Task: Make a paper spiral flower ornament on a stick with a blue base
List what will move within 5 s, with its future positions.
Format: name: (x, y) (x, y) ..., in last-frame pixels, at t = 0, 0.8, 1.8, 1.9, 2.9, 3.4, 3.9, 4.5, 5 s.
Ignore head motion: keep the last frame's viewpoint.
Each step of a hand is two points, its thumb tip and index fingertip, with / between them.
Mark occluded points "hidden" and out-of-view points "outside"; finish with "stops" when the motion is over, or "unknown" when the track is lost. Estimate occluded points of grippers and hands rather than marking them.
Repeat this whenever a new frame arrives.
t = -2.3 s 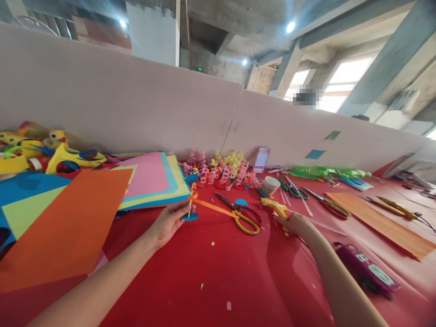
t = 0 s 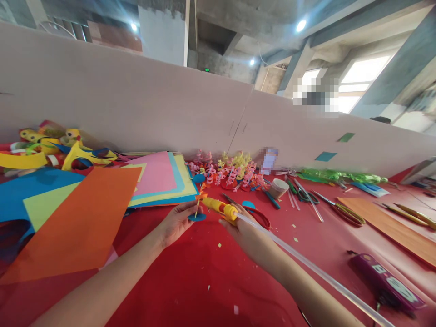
yellow hot glue gun: (223, 211) (223, 209) (237, 209) (238, 209) (281, 217) stops
right hand: (222, 218)/(220, 215) (223, 218)/(220, 214) (235, 219)/(231, 219) (235, 219)/(232, 219) unknown

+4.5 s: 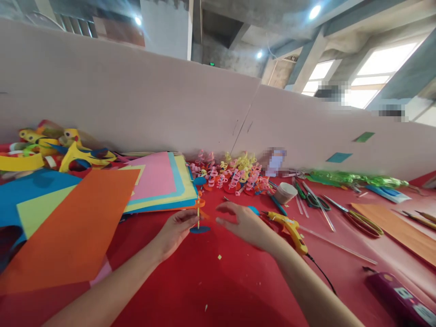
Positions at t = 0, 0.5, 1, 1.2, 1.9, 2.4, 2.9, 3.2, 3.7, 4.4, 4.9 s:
orange paper spiral on a stick with blue base: (199, 214) (200, 215) (197, 229) (203, 221) (201, 214) (201, 214) (203, 213) (202, 211) (207, 224) (214, 230) (210, 224)
left hand: (199, 218)/(198, 213) (201, 222)/(200, 214) (202, 226)/(201, 221) (202, 224)/(199, 221) (200, 222)/(198, 216) (201, 223)/(198, 217) (201, 223)/(200, 220) (199, 219)/(198, 218) (204, 229)/(206, 224) (209, 233)/(212, 232) (207, 230)/(207, 226)
right hand: (220, 217)/(219, 211) (223, 238)/(207, 240) (204, 238)/(206, 243) (211, 246)/(207, 245) (204, 216)/(202, 214) (200, 215)/(201, 216) (203, 213)/(204, 214) (218, 226)/(216, 220) (199, 253)/(199, 258) (222, 220)/(218, 218) (214, 225)/(210, 226)

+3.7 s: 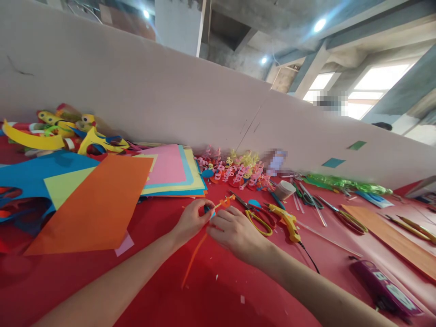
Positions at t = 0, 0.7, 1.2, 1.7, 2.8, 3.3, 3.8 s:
left hand: (214, 212)/(215, 207) (220, 215)/(221, 214) (218, 212)/(217, 209) (217, 209)/(216, 207) stops
right hand: (212, 229)/(211, 233) (230, 205)/(226, 204) (223, 208)/(219, 210) (224, 205)/(219, 203) (223, 208)/(221, 208) stops

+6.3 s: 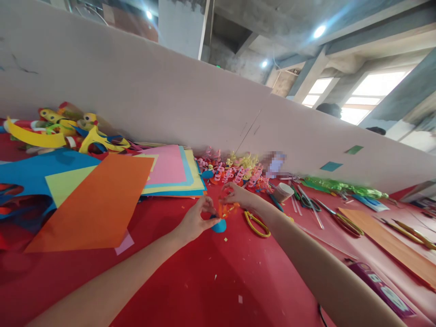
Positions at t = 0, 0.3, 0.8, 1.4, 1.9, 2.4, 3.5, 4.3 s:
orange paper spiral on a stick with blue base: (223, 216) (223, 213) (220, 207) (219, 205) (220, 207) (219, 204) (219, 207) (220, 208)
right hand: (220, 202)/(222, 192) (225, 205)/(226, 197) (226, 207)/(224, 196) (223, 210)/(220, 204) (225, 211)/(224, 211) (224, 213)/(226, 212) (222, 213)/(221, 214) (223, 212)/(222, 214)

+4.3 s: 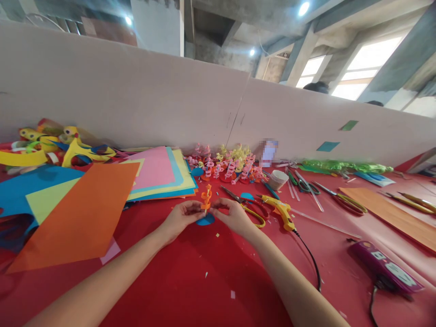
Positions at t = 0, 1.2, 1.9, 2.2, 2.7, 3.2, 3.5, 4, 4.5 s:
orange paper spiral on a stick with blue base: (206, 205) (207, 206) (208, 208) (208, 208) (208, 207) (207, 206) (200, 195) stops
yellow hot glue gun: (281, 209) (281, 209) (281, 209) (281, 209) (281, 209) (281, 209) (282, 207) (282, 205) (278, 186)
left hand: (207, 214)/(205, 208) (206, 213)/(205, 203) (207, 214)/(206, 205) (208, 214)/(205, 205) (208, 214)/(205, 203) (207, 212)/(207, 207) (201, 204)/(197, 199) stops
right hand: (211, 209)/(210, 211) (210, 211)/(208, 209) (209, 213)/(208, 212) (209, 212)/(208, 211) (210, 212)/(209, 211) (211, 211)/(210, 211) (253, 193)/(255, 198) (280, 212)/(289, 218) (270, 194)/(271, 198)

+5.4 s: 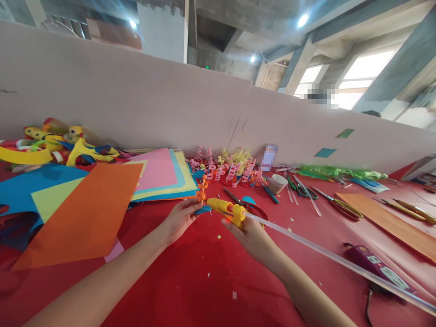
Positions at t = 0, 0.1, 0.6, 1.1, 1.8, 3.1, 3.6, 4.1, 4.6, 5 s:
orange paper spiral on a stick with blue base: (202, 196) (202, 196) (203, 198) (203, 198) (203, 197) (207, 204) (210, 213) (208, 206) (212, 213) (211, 228)
yellow hot glue gun: (229, 210) (229, 210) (228, 211) (227, 212) (237, 211) (285, 218) stops
left hand: (204, 204)/(201, 200) (205, 205)/(201, 200) (205, 206)/(201, 202) (205, 207)/(202, 202) (204, 206)/(201, 202) (203, 208)/(202, 201) (208, 213)/(208, 204) (208, 213)/(205, 203) (209, 219)/(209, 210) (213, 229)/(215, 213)
right hand: (224, 220)/(223, 221) (224, 220)/(223, 222) (223, 220)/(222, 218) (222, 221)/(224, 224) (232, 219)/(231, 220) (285, 213)/(293, 223) (232, 189)/(225, 196) (224, 224)/(220, 219) (220, 235)/(217, 239) (215, 221)/(213, 226)

